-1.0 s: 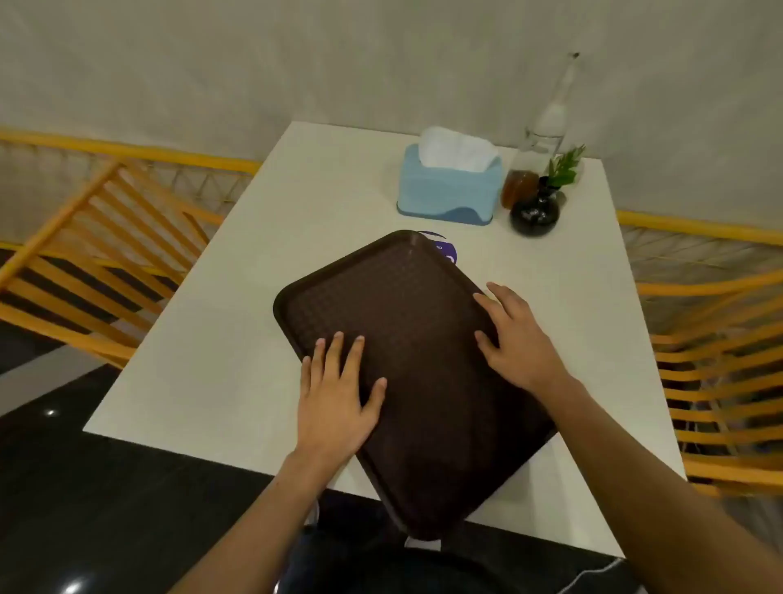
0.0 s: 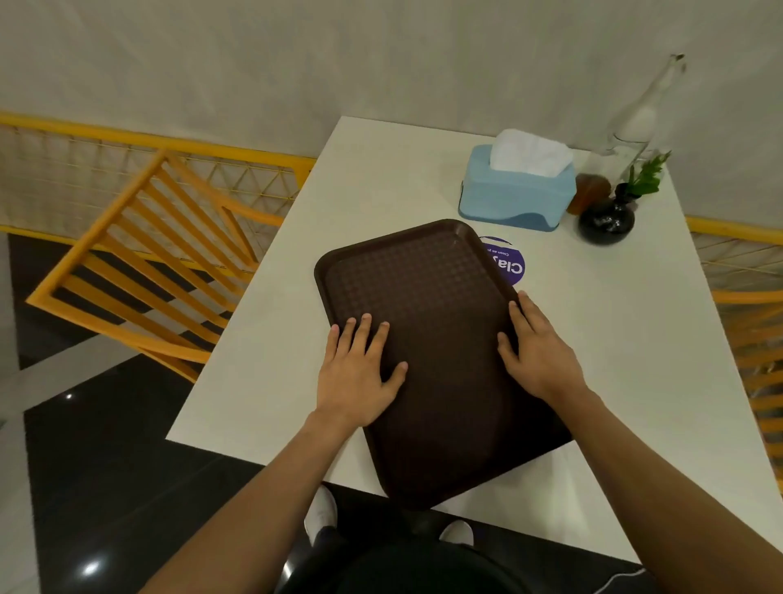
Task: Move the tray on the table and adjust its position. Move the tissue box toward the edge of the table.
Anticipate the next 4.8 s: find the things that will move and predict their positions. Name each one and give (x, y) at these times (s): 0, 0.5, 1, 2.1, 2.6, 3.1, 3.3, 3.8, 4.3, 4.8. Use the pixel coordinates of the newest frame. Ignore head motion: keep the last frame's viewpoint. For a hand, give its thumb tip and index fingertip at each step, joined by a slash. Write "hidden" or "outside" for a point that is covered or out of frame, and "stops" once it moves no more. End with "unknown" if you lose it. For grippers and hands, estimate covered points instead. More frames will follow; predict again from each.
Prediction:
dark brown plastic tray: (431, 349) (390, 324) (380, 322) (356, 296) (361, 303) (361, 302) (362, 305) (360, 291) stops
left hand: (404, 359)/(383, 321) (345, 318)/(347, 282) (312, 343)/(291, 301) (281, 309)/(265, 269) (287, 318)/(272, 279) (287, 314)/(269, 274) (287, 315)/(270, 273) (288, 288)/(273, 247) (449, 213)/(428, 175) (504, 193)/(462, 155)
right hand: (500, 333)/(514, 301) (446, 329)/(475, 304) (443, 346)/(454, 314) (412, 329)/(445, 304) (413, 340)/(449, 312) (412, 340)/(448, 312) (411, 339)/(448, 311) (417, 317)/(460, 297) (534, 221)/(566, 198) (543, 200)/(577, 182)

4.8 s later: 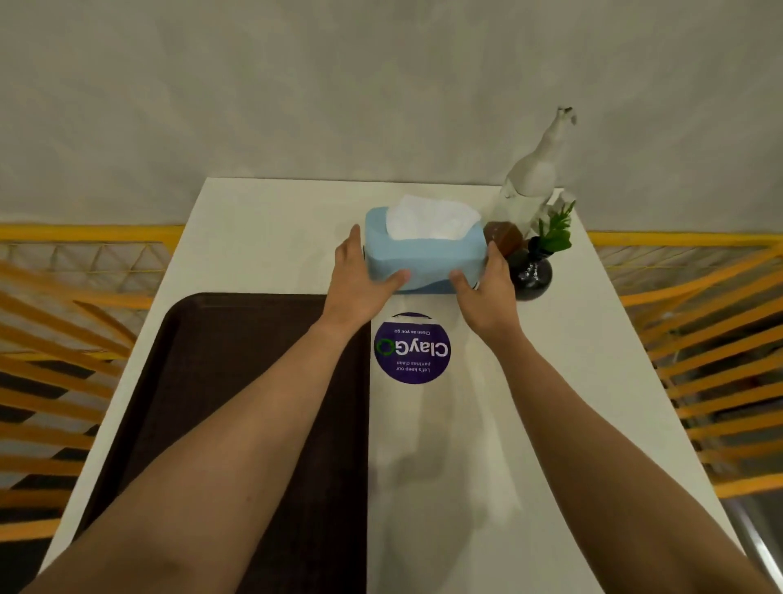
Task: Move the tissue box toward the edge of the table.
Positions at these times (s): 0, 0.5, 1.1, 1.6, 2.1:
light blue tissue box: (426, 250) (425, 249) (402, 236) (302, 202) (270, 194)
left hand: (410, 272)/(354, 228) (409, 260)/(375, 230) (373, 252)/(345, 225) (249, 212)/(224, 184) (213, 202)/(190, 175)
right hand: (456, 270)/(488, 242) (453, 262)/(481, 236) (414, 261)/(444, 233) (299, 223)/(335, 197) (260, 206)/(296, 183)

